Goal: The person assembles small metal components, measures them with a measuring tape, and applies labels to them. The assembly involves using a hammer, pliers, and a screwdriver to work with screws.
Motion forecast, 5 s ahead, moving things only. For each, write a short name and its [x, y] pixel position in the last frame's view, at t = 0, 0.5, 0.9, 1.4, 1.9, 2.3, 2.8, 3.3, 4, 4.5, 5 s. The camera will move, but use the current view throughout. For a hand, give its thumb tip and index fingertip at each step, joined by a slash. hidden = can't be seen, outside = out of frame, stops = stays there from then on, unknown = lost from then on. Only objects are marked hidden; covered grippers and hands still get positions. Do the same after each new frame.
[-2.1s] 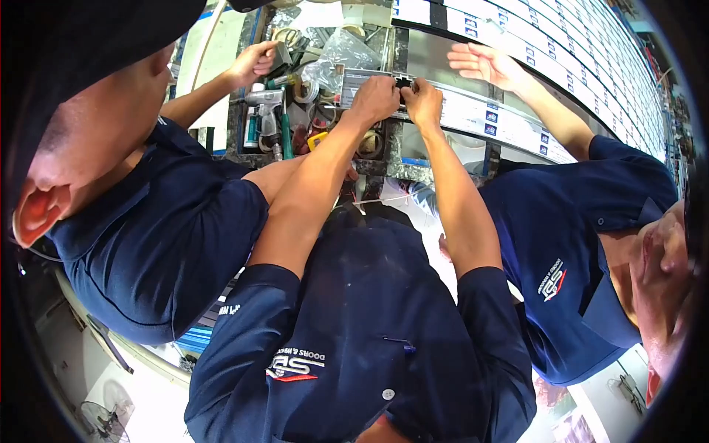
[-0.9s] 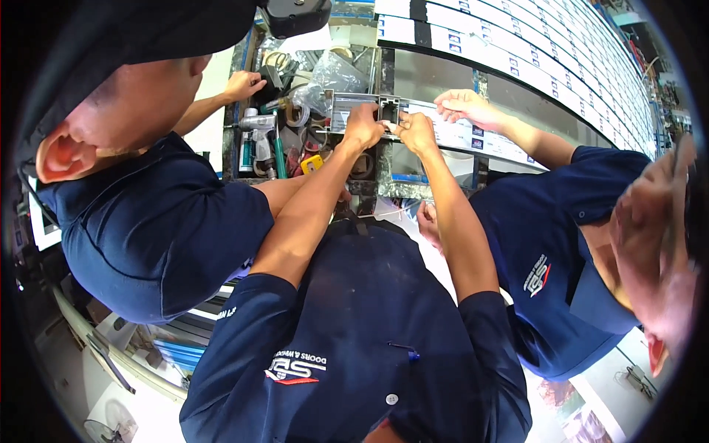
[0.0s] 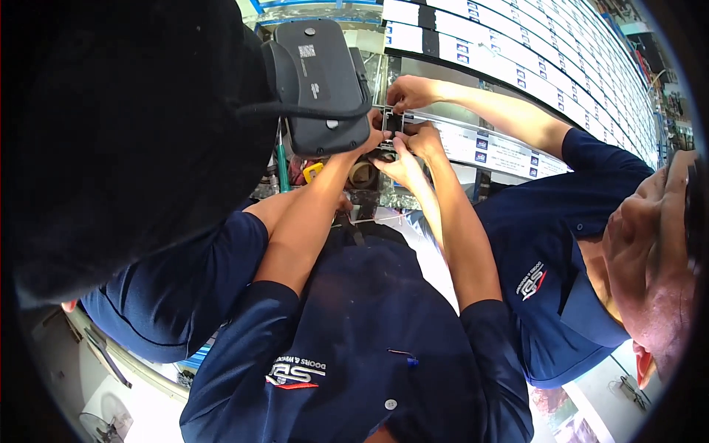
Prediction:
green-handled mallet: [281, 162] [281, 162] [281, 162] [281, 162] [281, 162] [281, 162] [281, 162] [289, 152] [291, 158] [287, 192] [306, 192]
thin roll of tape: [299, 123] [299, 123] [299, 123] [299, 123] [299, 123] [299, 123] [299, 123] [299, 123] [303, 125] [298, 153] [314, 154]
left hand: [388, 133]/[380, 122] [386, 139]/[381, 123] [383, 136]/[376, 117] [340, 234]/[340, 227] [303, 202]/[314, 203] [328, 187]/[337, 197] [338, 189]/[346, 197] [348, 181]/[357, 193] [359, 185]/[357, 202] [329, 219]/[334, 204] [306, 218]/[309, 207]
right hand: [394, 133]/[402, 131] [399, 138]/[403, 133] [395, 135]/[399, 131] [364, 185]/[364, 180] [406, 260]/[408, 259] [411, 260]/[414, 259] [412, 250]/[414, 247] [416, 208]/[415, 194] [402, 250]/[403, 246] [376, 242]/[375, 229] [392, 162]/[387, 145]

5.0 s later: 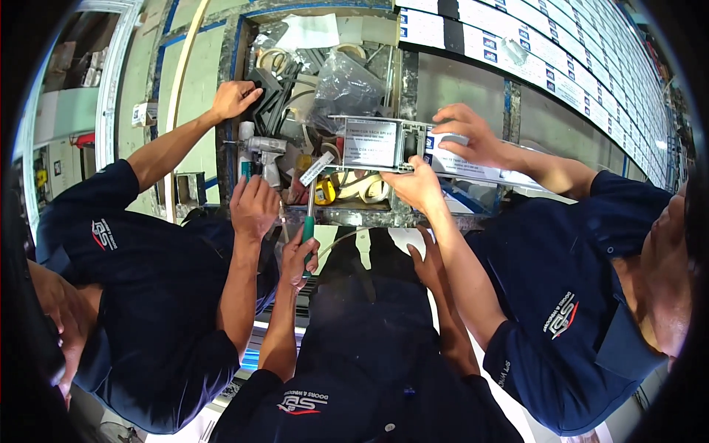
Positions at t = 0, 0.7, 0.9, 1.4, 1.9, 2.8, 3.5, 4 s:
green-handled mallet: [310, 213] [305, 196] [291, 211] [284, 237] [295, 240] [303, 258] [311, 283] [468, 203]
thin roll of tape: [317, 168] [319, 155] [310, 177] [312, 191] [321, 185] [326, 173] [317, 188] [334, 188]
left hand: [312, 240]/[315, 227] [321, 205]/[327, 199] [316, 228]/[306, 209] [310, 229]/[299, 209] [317, 218]/[306, 196] [321, 229]/[315, 221] [333, 248]/[317, 231] [346, 277]/[339, 251]
right hand: [406, 173]/[399, 154] [420, 159]/[395, 161] [414, 160]/[406, 166] [416, 223]/[444, 201] [416, 137]/[416, 120] [425, 285]/[429, 276] [391, 230]/[391, 215] [377, 243]/[376, 235]

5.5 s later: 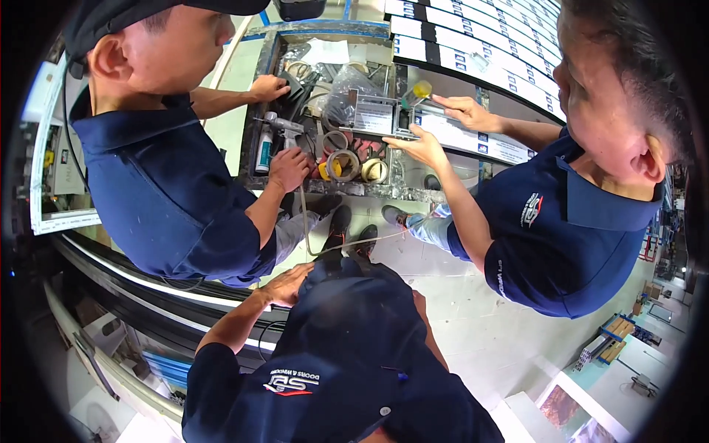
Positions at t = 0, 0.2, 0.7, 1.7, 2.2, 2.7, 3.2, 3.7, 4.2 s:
left hand: [303, 297]/[312, 266] [303, 298]/[314, 266] [300, 298]/[314, 268] [298, 289]/[309, 262] [296, 282]/[306, 262] [296, 279]/[306, 263] [306, 283]/[315, 262] [296, 276]/[307, 263] [299, 277]/[308, 262]
right hand: [406, 290]/[404, 288] [408, 277]/[406, 274] [410, 280]/[408, 280] [407, 273]/[405, 272] [406, 270]/[404, 269] [408, 269]/[406, 268] [408, 270]/[406, 270] [407, 271]/[405, 270] [411, 274]/[411, 271]

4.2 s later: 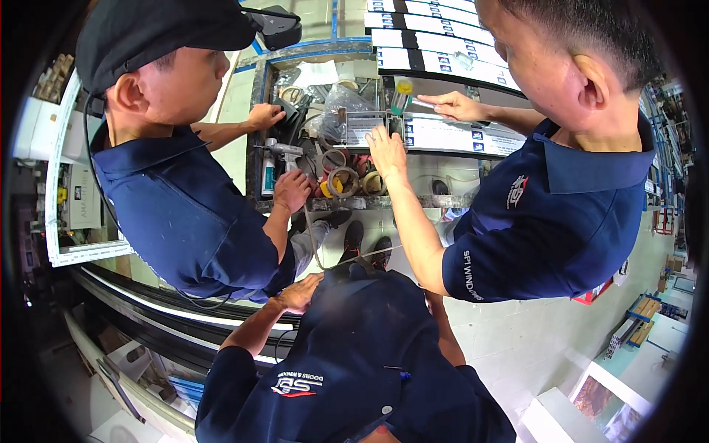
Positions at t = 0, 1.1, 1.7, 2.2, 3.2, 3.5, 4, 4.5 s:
left hand: [313, 293]/[321, 277] [304, 294]/[318, 276] [305, 290]/[318, 274] [309, 285]/[318, 272] [321, 288]/[338, 261] [323, 281]/[348, 250] [345, 178]/[345, 172] [357, 189]/[352, 184]
right hand: [426, 280]/[426, 278] [419, 277]/[418, 275] [417, 276]/[417, 276] [416, 275]/[414, 274] [426, 285]/[424, 286] [426, 294]/[424, 295] [423, 265]/[421, 266] [403, 168]/[392, 168]

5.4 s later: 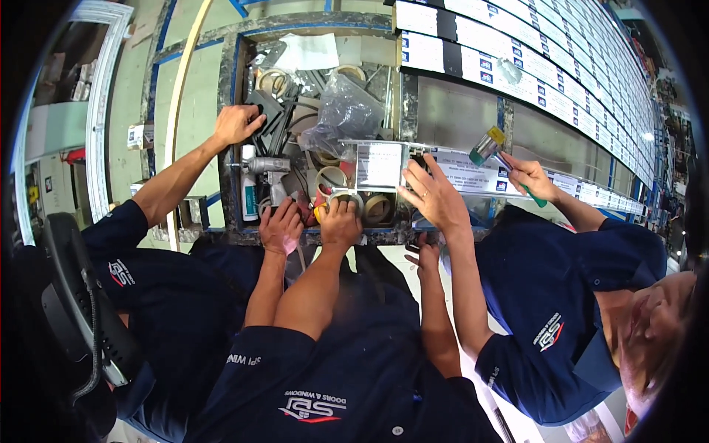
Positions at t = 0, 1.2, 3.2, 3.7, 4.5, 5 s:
clear plastic bag: [347, 112] [347, 112] [307, 100] stops
dark grey metal strips: hidden hidden hidden [287, 132] [276, 153] [401, 162]
left hand: [313, 207]/[333, 209] [342, 202]/[342, 195] [282, 130]/[284, 137] [296, 124]/[291, 130] [274, 175]/[264, 168] [376, 190]/[367, 172]
right hand: [405, 231]/[409, 220] [407, 286]/[406, 286] [462, 316]/[459, 311] [501, 278]/[497, 275] [443, 256]/[439, 254] [474, 215]/[472, 204]

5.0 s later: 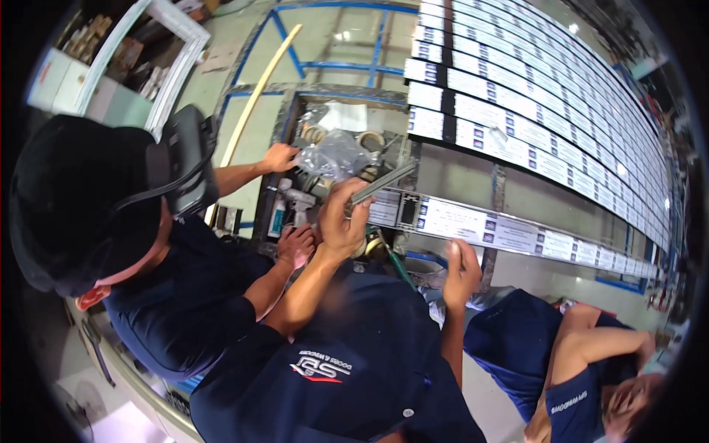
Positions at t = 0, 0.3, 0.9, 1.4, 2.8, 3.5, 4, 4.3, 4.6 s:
dark grey metal strips: [382, 182] [429, 197] [424, 191] [345, 184] [324, 218] [352, 152] [337, 212] [337, 244] [345, 261]
single grey metal strip: hidden hidden hidden hidden [395, 149] [361, 150] [343, 214] [340, 245] [348, 263]
left hand: [364, 200]/[359, 185] [400, 212]/[408, 195] [417, 198]/[425, 176] [344, 190]/[350, 179] [324, 220]/[321, 217] [347, 169]/[342, 145] [339, 221]/[330, 194] [325, 230]/[326, 210] [343, 254]/[341, 233]
right hand: [453, 248]/[452, 240] [432, 202]/[434, 180] [411, 206]/[415, 186] [372, 194]/[378, 193] [392, 149]/[393, 152] [364, 156]/[367, 146] [347, 232]/[345, 207] [351, 269]/[343, 248] [362, 280]/[356, 266]

